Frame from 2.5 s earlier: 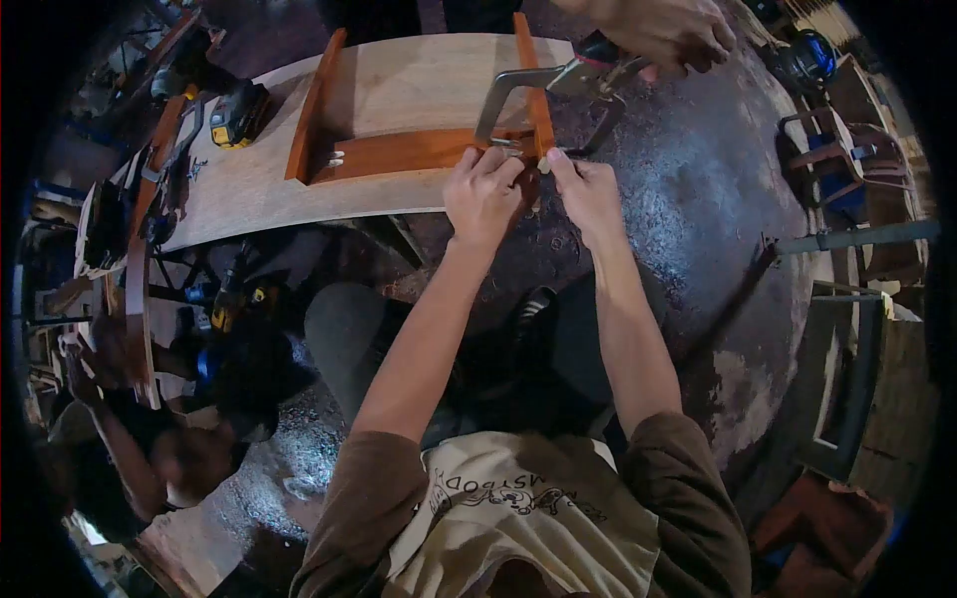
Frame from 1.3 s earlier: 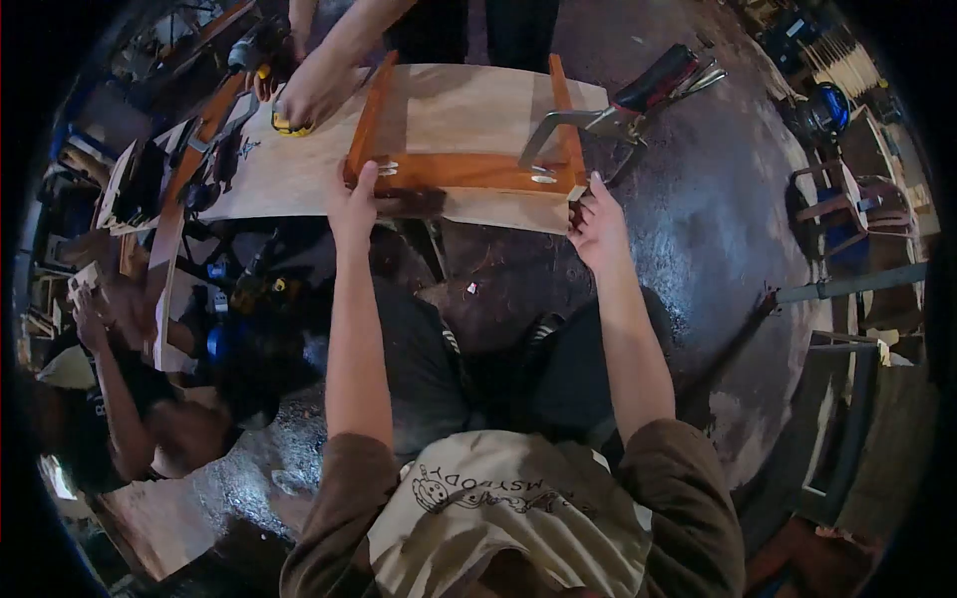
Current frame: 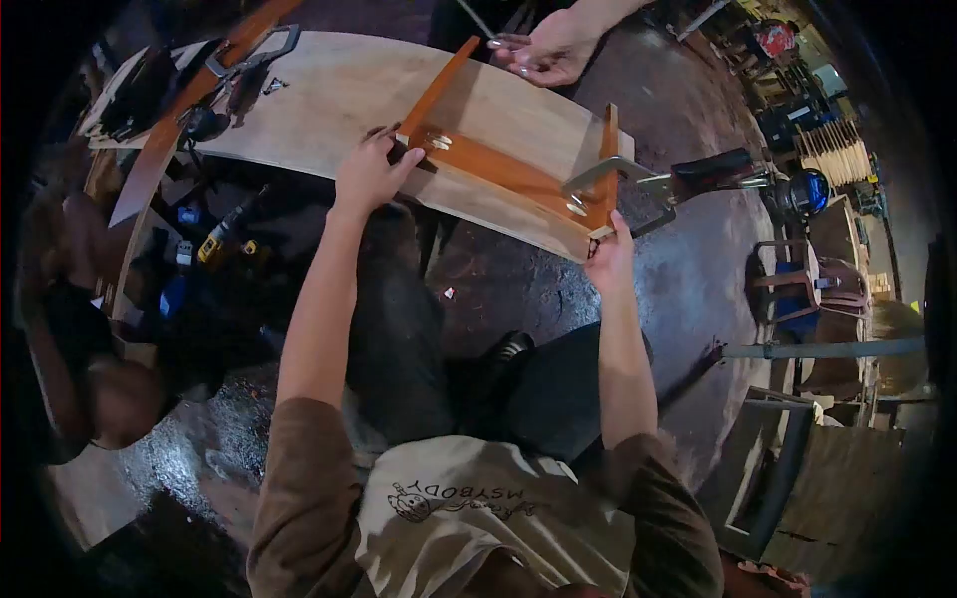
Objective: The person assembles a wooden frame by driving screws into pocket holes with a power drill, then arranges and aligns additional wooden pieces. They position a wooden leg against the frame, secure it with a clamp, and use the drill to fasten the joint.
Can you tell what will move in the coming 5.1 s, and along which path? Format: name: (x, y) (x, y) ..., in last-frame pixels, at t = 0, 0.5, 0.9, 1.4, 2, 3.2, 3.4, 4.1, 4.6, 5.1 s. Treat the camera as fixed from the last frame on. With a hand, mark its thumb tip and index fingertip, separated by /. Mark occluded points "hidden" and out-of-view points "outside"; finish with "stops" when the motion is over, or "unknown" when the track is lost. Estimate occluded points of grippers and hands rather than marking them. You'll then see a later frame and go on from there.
left hand: (418, 144)/(394, 142) (419, 150)/(393, 139) (422, 146)/(394, 123) (421, 145)/(393, 118) (422, 146)/(397, 132) (422, 147)/(400, 129) (425, 145)/(404, 131) (421, 149)/(396, 137) (420, 146)/(396, 127) (420, 146)/(394, 127)
right hand: (614, 209)/(597, 206) (615, 209)/(600, 209) (615, 212)/(599, 213) (617, 213)/(599, 209) (614, 217)/(600, 214) (612, 218)/(603, 222) (619, 213)/(608, 223) (612, 222)/(598, 213) stops

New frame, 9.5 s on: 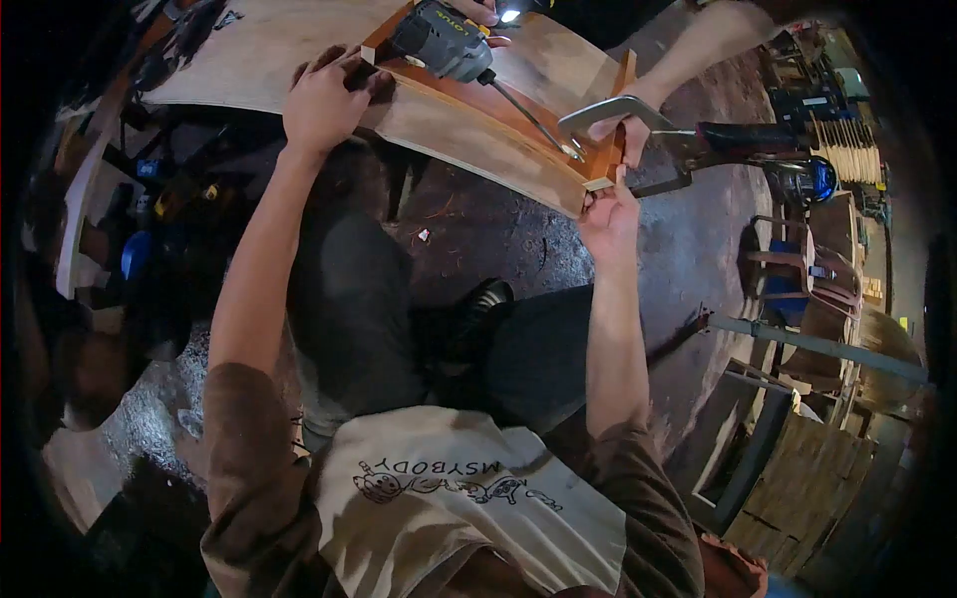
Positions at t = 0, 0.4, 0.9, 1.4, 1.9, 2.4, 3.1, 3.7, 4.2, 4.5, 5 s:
orange-brown wooden frame: (492, 102) (494, 106) (494, 106) (493, 105) (493, 107) (494, 107) (495, 109) (497, 110) (505, 116) (510, 115) (503, 110)
right hand: (624, 166)/(602, 162) (622, 163)/(604, 162) (625, 163)/(603, 160) (624, 164)/(601, 161) (622, 163)/(606, 164) (625, 165)/(602, 160) (622, 165)/(609, 163) (621, 164)/(608, 164) (625, 165)/(611, 164) (630, 165)/(614, 169) (649, 183)/(645, 188)

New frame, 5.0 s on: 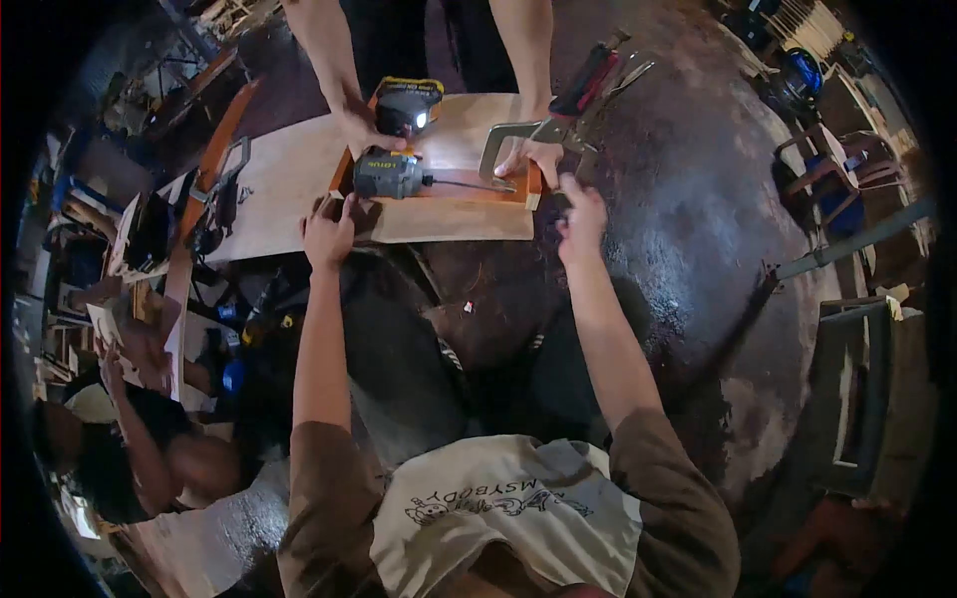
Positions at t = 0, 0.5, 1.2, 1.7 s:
right hand: (567, 176)/(577, 181) (641, 19)/(630, 35) (626, 17)/(629, 34) (628, 18)/(620, 25)

